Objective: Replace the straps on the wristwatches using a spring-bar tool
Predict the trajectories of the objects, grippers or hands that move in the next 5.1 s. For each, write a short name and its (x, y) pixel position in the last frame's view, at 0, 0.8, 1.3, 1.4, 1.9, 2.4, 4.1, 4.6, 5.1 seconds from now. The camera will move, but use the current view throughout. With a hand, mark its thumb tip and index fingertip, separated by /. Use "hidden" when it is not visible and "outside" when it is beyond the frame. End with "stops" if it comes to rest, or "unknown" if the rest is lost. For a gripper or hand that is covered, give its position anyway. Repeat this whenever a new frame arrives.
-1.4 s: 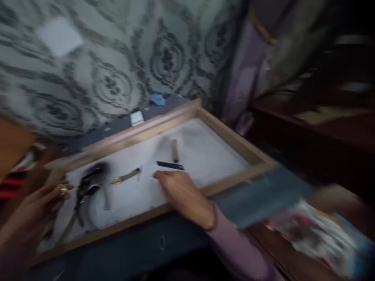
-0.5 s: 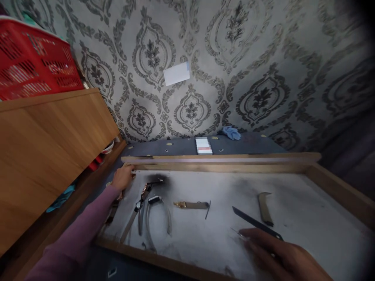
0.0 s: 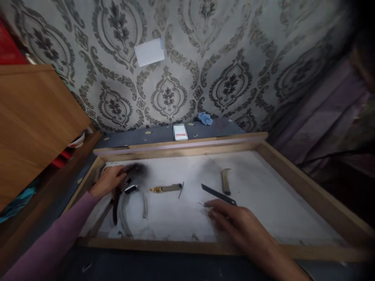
beige strap piece with gold links: (166, 188) (173, 186) (120, 170) (123, 172) (91, 162) (95, 188) hidden hidden hidden
thin metal spring-bar tool: (204, 206) (249, 191) hidden hidden hidden hidden hidden hidden hidden
left hand: (125, 175)/(126, 178) (171, 185)/(172, 185) (129, 164)/(125, 163) (127, 165)/(121, 166) (94, 147)/(93, 153) (111, 163)/(110, 159) unknown
right hand: (214, 212)/(205, 211) (251, 191)/(239, 184) (231, 194)/(228, 197) (230, 198)/(230, 201) unknown

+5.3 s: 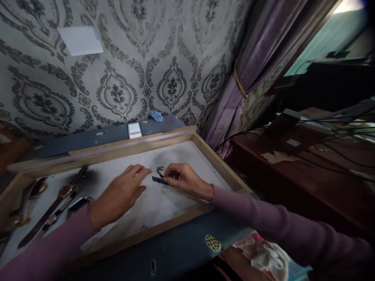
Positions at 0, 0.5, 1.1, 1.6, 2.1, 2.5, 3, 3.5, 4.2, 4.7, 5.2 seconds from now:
curved beige strap piece: (161, 173) (125, 169) (21, 204) outside (25, 186) hidden hidden hidden hidden hidden hidden
thin metal spring-bar tool: hidden (144, 166) (160, 169) (160, 169) (160, 169) (160, 169) (166, 167) (171, 165) hidden hidden hidden
rose-gold watch with brown leather strap: (66, 191) (66, 191) (66, 191) (66, 191) (66, 191) (66, 191) (66, 191) (66, 191) (66, 190) (67, 188) (66, 176)
small silver watch with thin strap: (52, 219) (52, 219) (52, 219) (52, 219) (52, 219) (52, 219) (50, 212) (47, 203) (127, 169) stops
left hand: (144, 188)/(152, 179) (116, 177)/(115, 176) (20, 209)/(15, 215) (25, 205)/(26, 206) (29, 201)/(30, 198) (64, 194)/(59, 192) (62, 201)/(61, 205) (59, 192)/(62, 194) (89, 173)/(91, 167) (68, 195)/(62, 192) (72, 183)/(73, 178)
right hand: (166, 179)/(166, 181) (153, 176)/(155, 179) (165, 174)/(165, 177) unknown

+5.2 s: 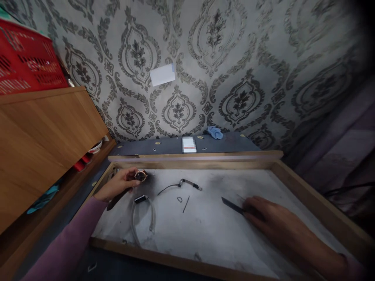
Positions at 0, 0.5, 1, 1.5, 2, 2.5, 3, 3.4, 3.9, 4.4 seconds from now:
rose-gold watch with brown leather strap: (140, 176) (188, 194) (201, 206) (204, 198) (206, 198) (206, 195) (210, 198) (213, 202) (213, 215) (214, 219)
small silver watch with thin strap: (180, 183) (180, 183) (180, 183) (180, 183) (180, 183) (180, 183) (180, 183) (181, 182) (168, 177) (165, 179)
fitness watch with grey band: (141, 200) (141, 200) (141, 200) (141, 200) (141, 199) (144, 184) (158, 172) (155, 173) stops
left hand: (143, 183)/(142, 178) (182, 198)/(179, 194) (186, 205)/(191, 203) (185, 210)/(187, 202) (139, 204)/(140, 195) (142, 188)/(142, 191) (155, 174)/(157, 174) (180, 186)/(183, 183) (171, 186)/(174, 189) (162, 218)/(183, 214)
right hand: (246, 211)/(245, 214) (231, 203)/(235, 215) (199, 210)/(194, 199) (206, 188)/(206, 188) (210, 186)/(208, 182) (211, 183)/(209, 181) (212, 184)/(209, 182) (211, 187)/(208, 187) (209, 198)/(211, 199) (233, 206)/(229, 203)

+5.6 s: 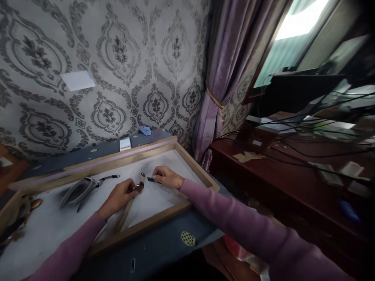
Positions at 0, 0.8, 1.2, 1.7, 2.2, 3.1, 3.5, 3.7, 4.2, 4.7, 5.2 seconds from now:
thin metal spring-bar tool: hidden hidden hidden (143, 181) (143, 186) (141, 186) (140, 177) (139, 179) (137, 183) stops
rose-gold watch with brown leather strap: (138, 188) (129, 185) (127, 186) stops
flat black blade: (152, 180) hidden hidden hidden (155, 172) stops
left hand: (139, 192)/(133, 192) (134, 187)/(133, 187) (133, 186)/(133, 186) (133, 186)/(132, 189) (132, 186)/(132, 189) (133, 191)/(134, 192) stops
right hand: (150, 177)/(150, 178) (147, 182)/(144, 179) (155, 177)/(152, 174) (138, 187)/(139, 188) (141, 187)/(142, 189) (140, 188)/(143, 193) (141, 178)/(138, 181) (140, 179)/(137, 182) (137, 183)/(135, 187) stops

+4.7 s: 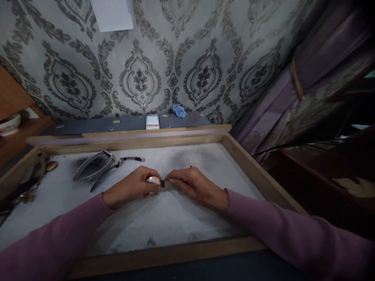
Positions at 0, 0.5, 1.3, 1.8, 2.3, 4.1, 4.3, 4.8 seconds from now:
right hand: (170, 180)/(166, 187) (172, 182)/(165, 188) (171, 182)/(166, 189) (172, 182)/(168, 190) (171, 181)/(168, 189) (174, 183)/(169, 185) (179, 186)/(172, 187) (170, 184)/(165, 192)

